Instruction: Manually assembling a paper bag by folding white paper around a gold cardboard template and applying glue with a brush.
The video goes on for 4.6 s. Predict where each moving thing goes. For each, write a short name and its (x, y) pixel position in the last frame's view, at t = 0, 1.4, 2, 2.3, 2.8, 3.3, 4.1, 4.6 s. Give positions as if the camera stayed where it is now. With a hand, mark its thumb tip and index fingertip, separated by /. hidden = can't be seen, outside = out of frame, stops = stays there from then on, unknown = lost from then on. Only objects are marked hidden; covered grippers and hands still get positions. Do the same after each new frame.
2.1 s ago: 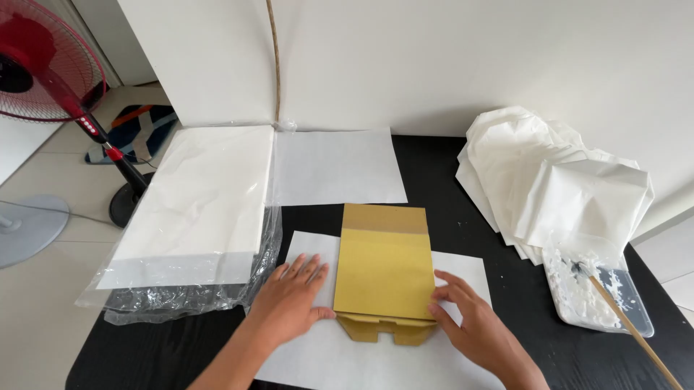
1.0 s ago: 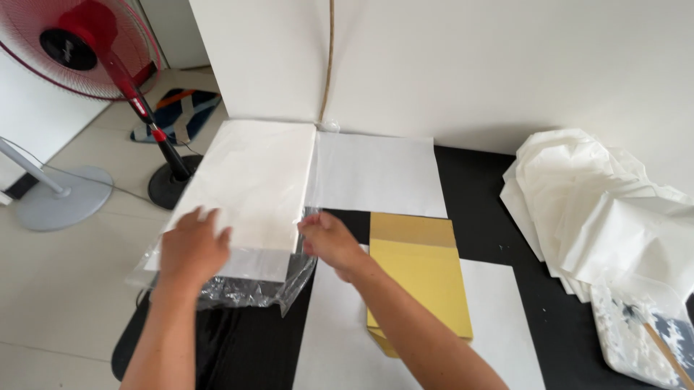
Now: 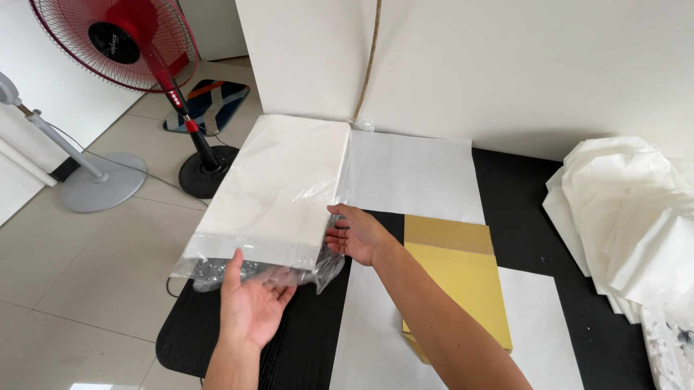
left hand: (238, 251)/(276, 264) (268, 272)/(261, 288) (318, 227)/(313, 196) (320, 233)/(317, 196) (335, 222)/(320, 201) (317, 217)/(316, 206) (339, 231)/(320, 201) (368, 249)/(349, 224)
right hand: (328, 208)/(334, 225) (328, 215)/(342, 204) (447, 273)/(448, 254) (458, 273)/(458, 258) (477, 271)/(478, 257) (479, 271)/(480, 259) (472, 283)/(477, 260) (468, 294)/(474, 266)

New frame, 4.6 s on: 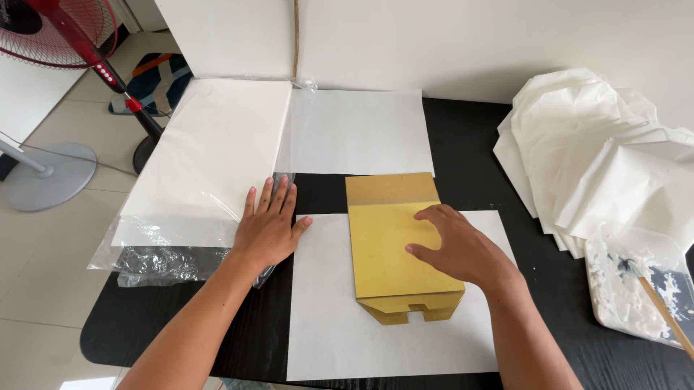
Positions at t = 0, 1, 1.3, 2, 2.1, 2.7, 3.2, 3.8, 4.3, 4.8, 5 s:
gold cardboard template: (401, 249) (396, 242) (397, 230) (403, 230) (406, 220) (401, 225) (399, 227) (399, 229) (407, 229) stops
white paper sheet: (397, 340) (397, 340) (397, 340) (397, 340) (397, 340) (397, 340) (397, 340) (397, 340) (397, 340) (336, 301) (335, 292)
left hand: (310, 215)/(292, 191) (358, 309)/(353, 203) (365, 270)/(343, 191) (372, 261)/(349, 203) (374, 269)/(349, 203) (371, 260)/(344, 201) (371, 268)/(348, 207) (373, 280)/(347, 207) (352, 276)/(321, 203) (356, 263)/(330, 204) (351, 238)/(315, 186)
right hand: (410, 251)/(418, 221) (428, 303)/(440, 227) (444, 265)/(448, 217) (472, 181)/(476, 176) (459, 185)/(481, 162) (421, 253)/(450, 198) (418, 269)/(447, 203) (418, 274)/(446, 203) (460, 230)/(480, 189) (421, 271)/(445, 205) (421, 270)/(445, 205)

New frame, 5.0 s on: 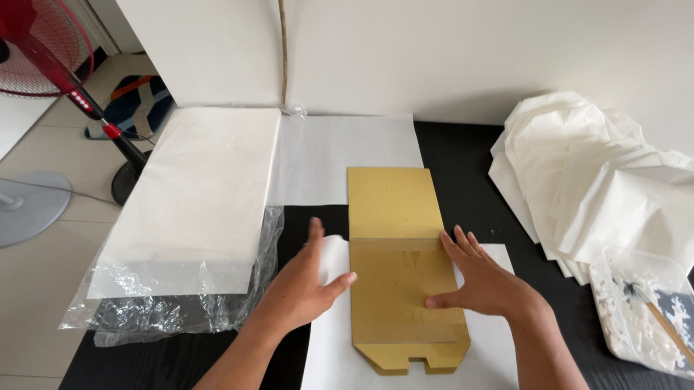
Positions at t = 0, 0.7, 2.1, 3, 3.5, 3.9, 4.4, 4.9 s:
white paper sheet: (336, 336) (351, 326) (383, 315) (383, 335) (386, 335) (392, 338) (384, 352) (383, 323)
left hand: (351, 276)/(310, 220) (348, 258)/(324, 213) (384, 326)/(367, 254) (388, 317)/(366, 254) (392, 293)/(367, 248) (397, 303)/(382, 260) (398, 314)/(385, 262) (376, 303)/(387, 262)
right hand: (425, 305)/(444, 233) (421, 306)/(444, 235) (422, 310)/(440, 235) (423, 318)/(436, 236) (424, 317)/(438, 236) (425, 317)/(441, 237) (406, 380)/(402, 326) outside/(362, 364)

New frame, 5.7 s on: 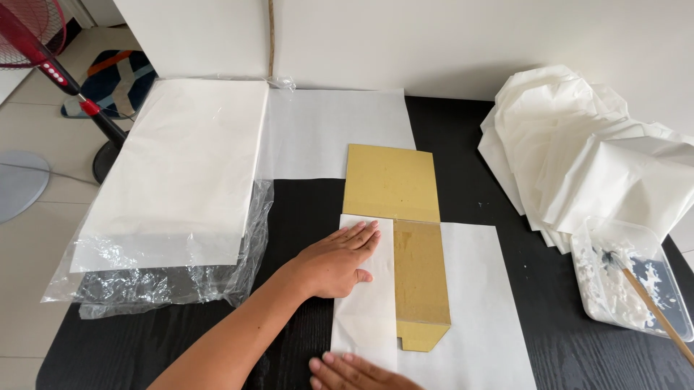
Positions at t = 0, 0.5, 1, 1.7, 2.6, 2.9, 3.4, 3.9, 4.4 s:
white paper sheet: (371, 305) (380, 298) (381, 299) (385, 307) (404, 297) (403, 296) (403, 290) stops
left hand: (371, 275)/(378, 233) (395, 313)/(379, 232) (395, 328)/(379, 231) (395, 285)/(384, 231) (385, 303)/(379, 231) (381, 306)/(374, 229) (386, 293)/(377, 220) (376, 262)/(374, 225) (378, 261)/(373, 221)
right hand: outside/(313, 375) (468, 386)/(521, 364) (497, 349)/(525, 322) (519, 264)/(458, 240) (433, 270)/(443, 232) (420, 279)/(433, 234) (417, 298)/(423, 239) (419, 268)/(423, 225) (414, 279)/(414, 229)

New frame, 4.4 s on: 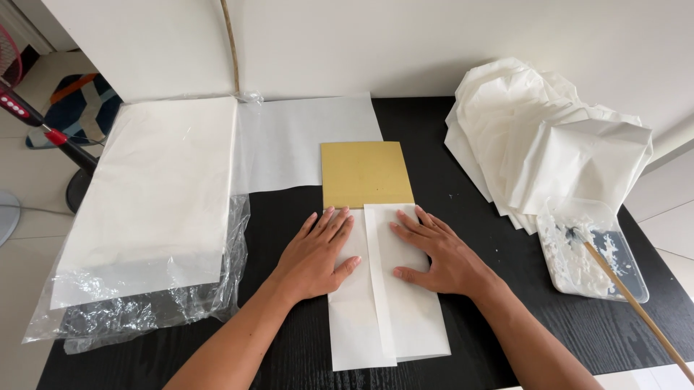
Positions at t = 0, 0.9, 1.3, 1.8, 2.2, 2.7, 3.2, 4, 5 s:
white paper sheet: (384, 284) (388, 281) (386, 276) (380, 267) (378, 274) (442, 274) (455, 284) (454, 284) (448, 285)
left hand: (358, 260)/(352, 222) (362, 254)/(357, 222) (360, 254)/(347, 216) (376, 324)/(357, 228) (367, 340)/(362, 290) (343, 333)/(343, 290) (432, 334)/(430, 266) (431, 326)/(423, 261) (426, 312)/(419, 275)
right hand: (394, 273)/(391, 225) (395, 288)/(394, 224) (396, 243)/(408, 191) (372, 280)/(392, 199) (411, 344)/(399, 268) (478, 328)/(483, 315) (496, 313)/(497, 333) (498, 319)/(499, 338) (435, 208)/(445, 210)

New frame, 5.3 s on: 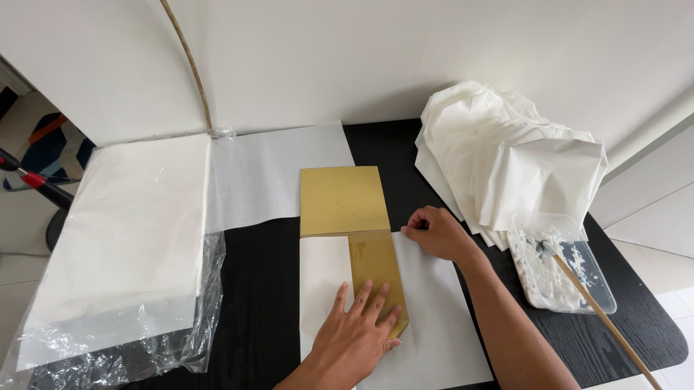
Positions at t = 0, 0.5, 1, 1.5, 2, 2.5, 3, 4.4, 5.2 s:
gold cardboard template: (361, 243) (361, 243) (361, 243) (362, 248) (364, 249) (365, 251) (366, 252) (370, 256) (372, 256)
white paper sheet: (421, 308) (422, 308) (345, 315) (345, 314) (346, 314) (346, 314) (348, 317) (350, 320) (355, 323)
left hand: (401, 342)/(398, 307) (408, 347)/(401, 304) (338, 294)/(324, 250) (341, 293)/(312, 245) (340, 291)/(311, 245) (361, 343)/(322, 261) (349, 385)/(325, 334) (342, 313)/(322, 266) (364, 276)/(336, 240)
right hand: (403, 228)/(412, 235) (402, 226)/(410, 233) (405, 232)/(413, 230) (373, 258)/(380, 217) (376, 269)/(387, 213) (388, 268)/(395, 207) (403, 353)/(394, 316) (404, 356)/(393, 329) (400, 368)/(393, 336)

